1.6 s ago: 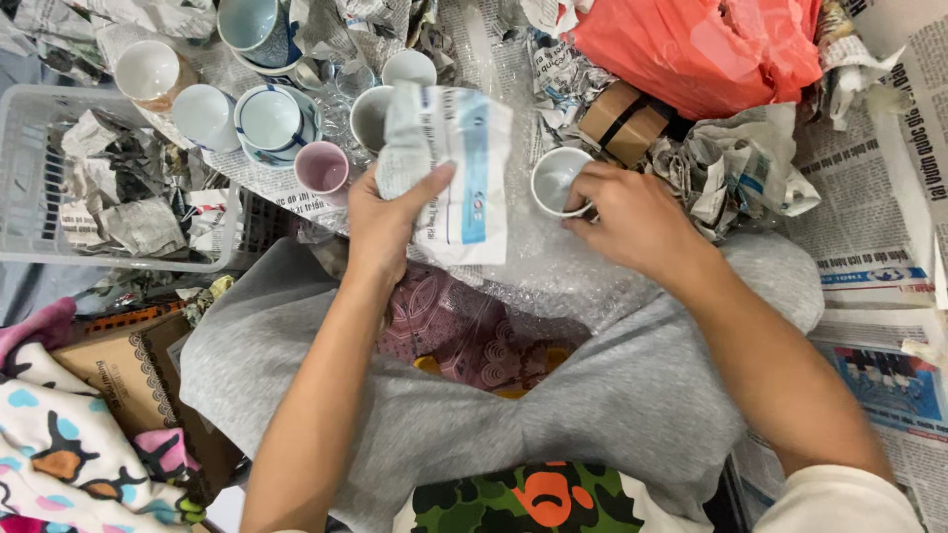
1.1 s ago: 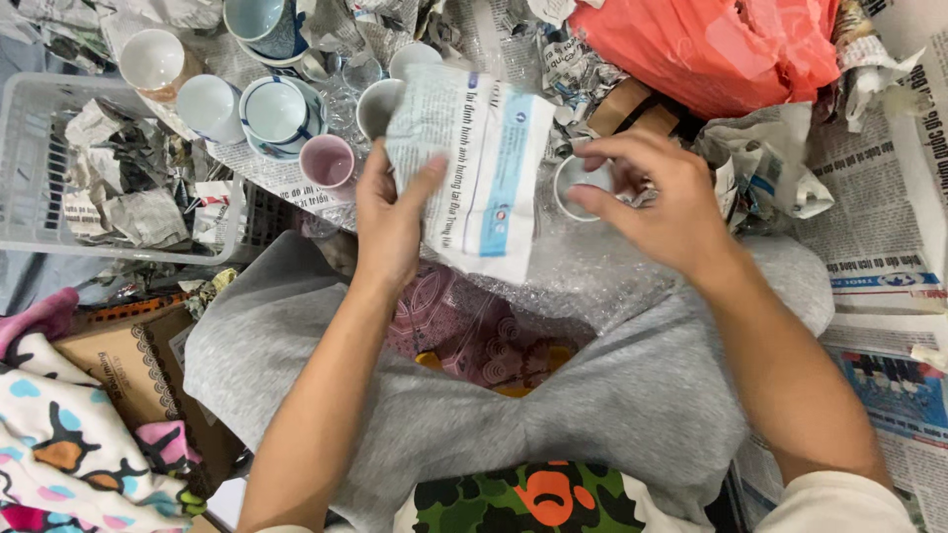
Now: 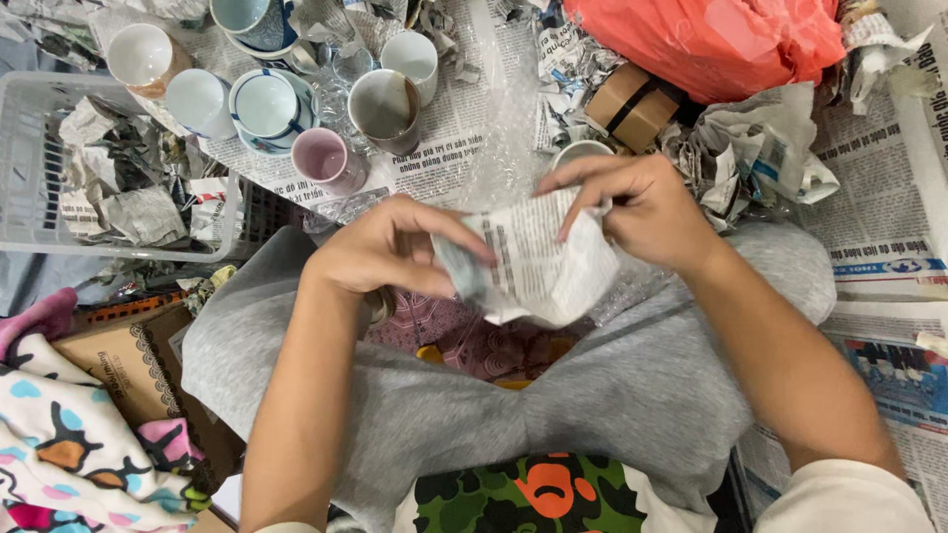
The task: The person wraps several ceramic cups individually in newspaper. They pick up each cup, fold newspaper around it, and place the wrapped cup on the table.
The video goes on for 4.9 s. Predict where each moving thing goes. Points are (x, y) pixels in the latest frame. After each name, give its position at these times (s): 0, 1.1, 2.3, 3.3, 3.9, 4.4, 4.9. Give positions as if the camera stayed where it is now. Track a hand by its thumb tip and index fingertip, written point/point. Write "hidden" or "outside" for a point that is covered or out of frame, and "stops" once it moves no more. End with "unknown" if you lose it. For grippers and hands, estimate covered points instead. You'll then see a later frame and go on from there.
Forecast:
newspaper piece with blue stripe: (533, 264) (478, 199) (473, 253) (567, 187) hidden hidden hidden
tall white ceramic cup: (582, 157) (582, 157) (461, 91) (453, 84) stops
left hand: (439, 288)/(474, 255) (472, 202)/(478, 185) (460, 253)/(460, 235) (521, 210)/(510, 165) (534, 290)/(543, 243) (533, 253)/(537, 247) (498, 220)/(487, 199)
right hand: (612, 224)/(569, 234) (578, 232)/(599, 102) (453, 137)/(477, 49) (609, 170)/(576, 167) (680, 149)/(694, 126) (593, 166)/(606, 103) (474, 8)/outside

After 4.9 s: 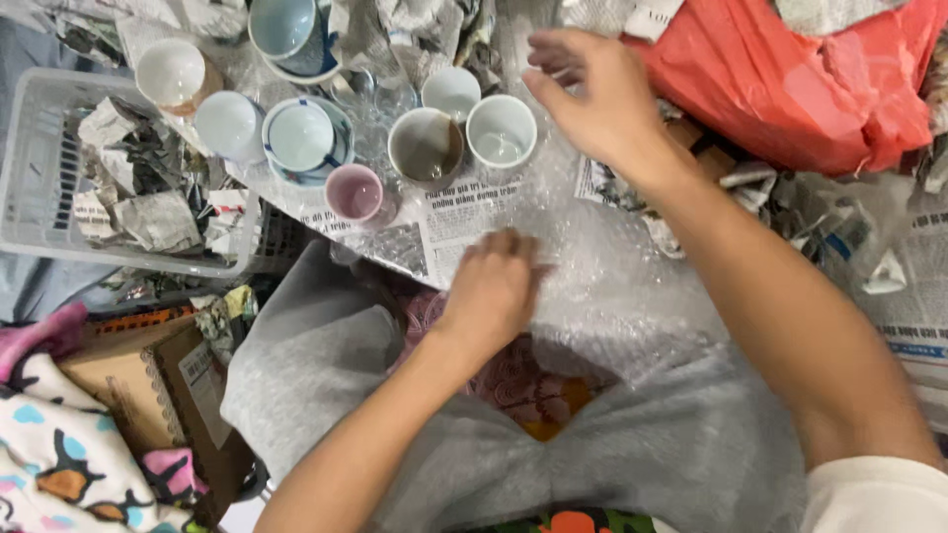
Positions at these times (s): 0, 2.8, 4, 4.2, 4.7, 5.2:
round white cup with blue pattern: hidden outside (522, 68) (522, 68) (522, 68) (514, 68)
left hand: (533, 279)/(522, 257) (512, 270)/(495, 253) (501, 273)/(489, 262) stops
right hand: (531, 76)/(537, 37) (520, 3)/outside (545, 55)/(542, 34) (537, 54)/(545, 25) (530, 66)/(533, 8) (529, 90)/(532, 15)

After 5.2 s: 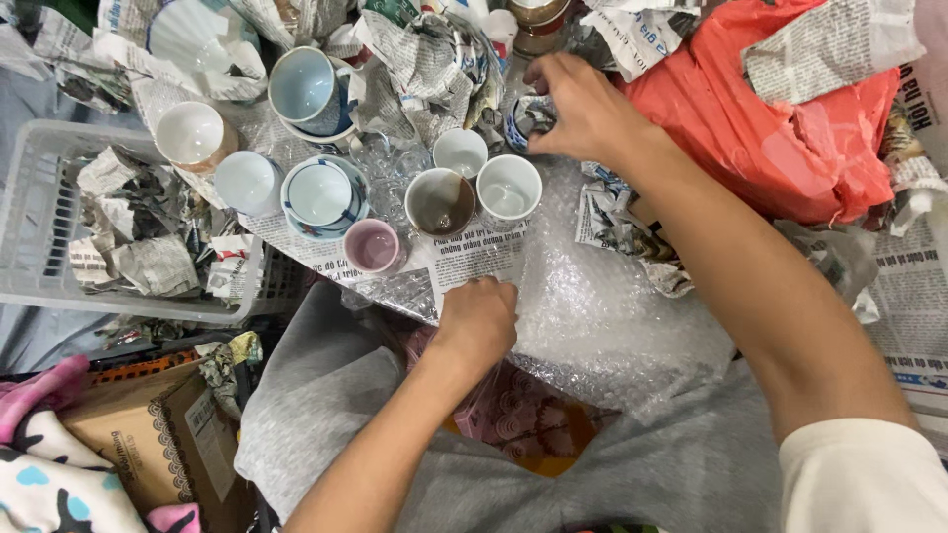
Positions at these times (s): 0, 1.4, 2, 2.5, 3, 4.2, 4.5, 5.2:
newspaper piece with red lettering: (536, 116) (526, 103) (539, 101) (541, 101) (546, 99) (564, 278) (550, 288) (560, 323)
left hand: (510, 321)/(499, 309) (509, 318)/(505, 305) (515, 321)/(508, 304) (509, 320)/(510, 306) (509, 323)/(511, 307) (556, 236)/(569, 228) (564, 286)/(565, 239) (574, 349)/(556, 284)
right hand: (533, 142)/(536, 74) (537, 127)/(526, 69) (536, 113)/(536, 82) (552, 105)/(557, 74) (557, 88)/(565, 67) (572, 341)/(590, 318) (569, 320)/(580, 265) (592, 351)/(586, 320)

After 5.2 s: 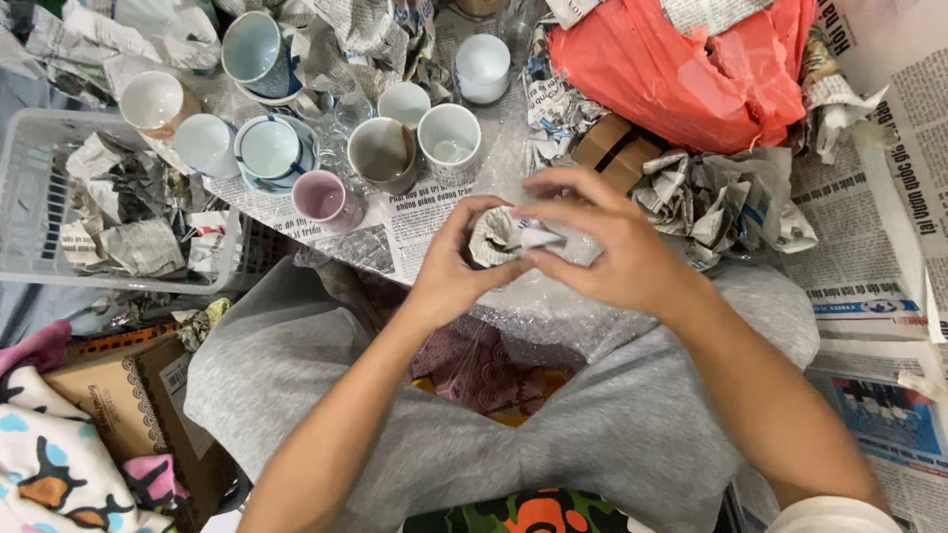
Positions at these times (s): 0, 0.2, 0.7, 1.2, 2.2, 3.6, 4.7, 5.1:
newspaper piece with red lettering: (507, 237) (506, 243) (527, 238) (510, 227) (512, 243) (529, 262) (541, 291) (535, 267)
left hand: (526, 268)/(507, 207) (525, 276)/(513, 214) (531, 277)/(517, 219) (525, 267)/(511, 210) (532, 278)/(521, 219) (538, 297)/(538, 240) (520, 310)/(546, 253) (540, 298)/(541, 238)
right hand: (531, 254)/(523, 223) (539, 256)/(538, 240) (580, 166)/(593, 146) (502, 237)/(513, 218) (516, 245)/(536, 241) (545, 232)/(546, 220) (598, 248)/(567, 223) (561, 261)/(557, 234)

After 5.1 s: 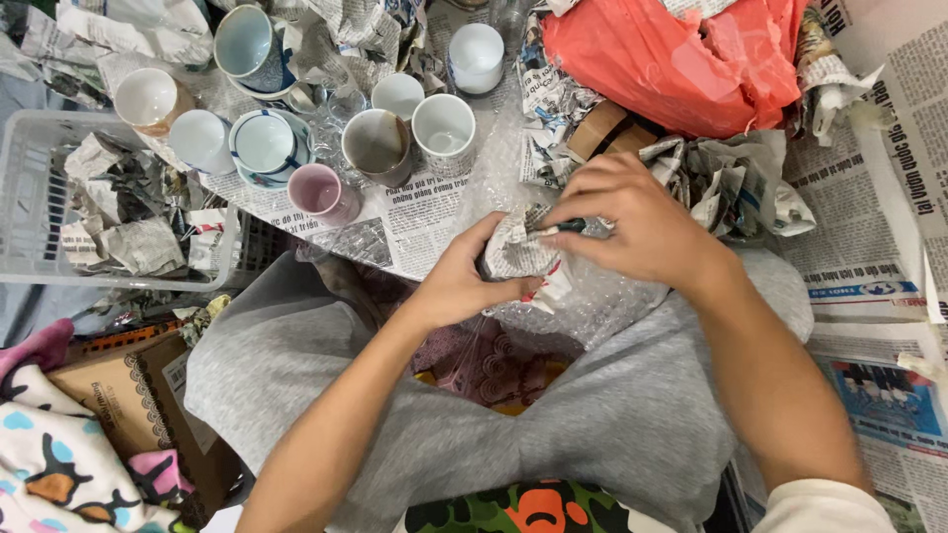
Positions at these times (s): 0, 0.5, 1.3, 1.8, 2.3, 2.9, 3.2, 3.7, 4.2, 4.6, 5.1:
newspaper piece with red lettering: (526, 258) (530, 245) (489, 222) (506, 196) (495, 200) (524, 252) (540, 279) (542, 287) (541, 297) (529, 305) (499, 316)
small white ceramic cup: hidden (504, 255) hidden hidden (501, 218) (538, 186) (492, 114) (432, 110) (369, 69) (272, 86) (266, 140)
left hand: (532, 289)/(531, 229) (514, 293)/(506, 214) (474, 228)/(507, 212) (454, 196)/(471, 181) (463, 202)/(490, 192) (483, 220)/(492, 204) (491, 271)/(505, 231) (494, 289)/(510, 271) (526, 306)/(517, 277) (506, 272)/(513, 256) (511, 280)/(510, 251)
right hand: (551, 251)/(546, 223) (576, 329)/(560, 311) (515, 253)/(511, 223) (569, 196)/(564, 174) (535, 220)/(533, 174) (545, 208)/(541, 189) (501, 149)/(497, 125) (439, 132)/(434, 119) (377, 94)/(372, 84) (289, 123)/(284, 109) (292, 154)/(292, 153)

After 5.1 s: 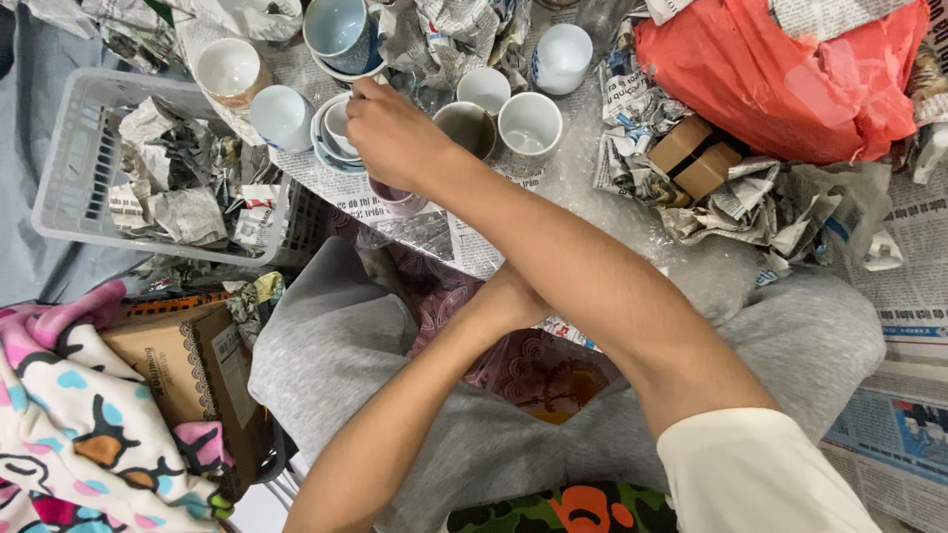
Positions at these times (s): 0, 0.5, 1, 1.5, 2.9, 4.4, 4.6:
newspaper piece with red lettering: (563, 329) (560, 320) (584, 263) (580, 225) (593, 253) hidden hidden
left hand: (579, 294)/(580, 263) (573, 287)/(576, 254) (556, 249)/(560, 204) (562, 226)/(553, 195) (586, 266)/(584, 244) (594, 290)/(596, 261) (599, 287)/(601, 257)
right hand: (369, 141)/(367, 140) (356, 157)/(374, 151) (559, 201)/(600, 75) (614, 230)/(626, 163) (607, 263)/(606, 240) (667, 208)/(734, 122) (673, 186)/(729, 119)

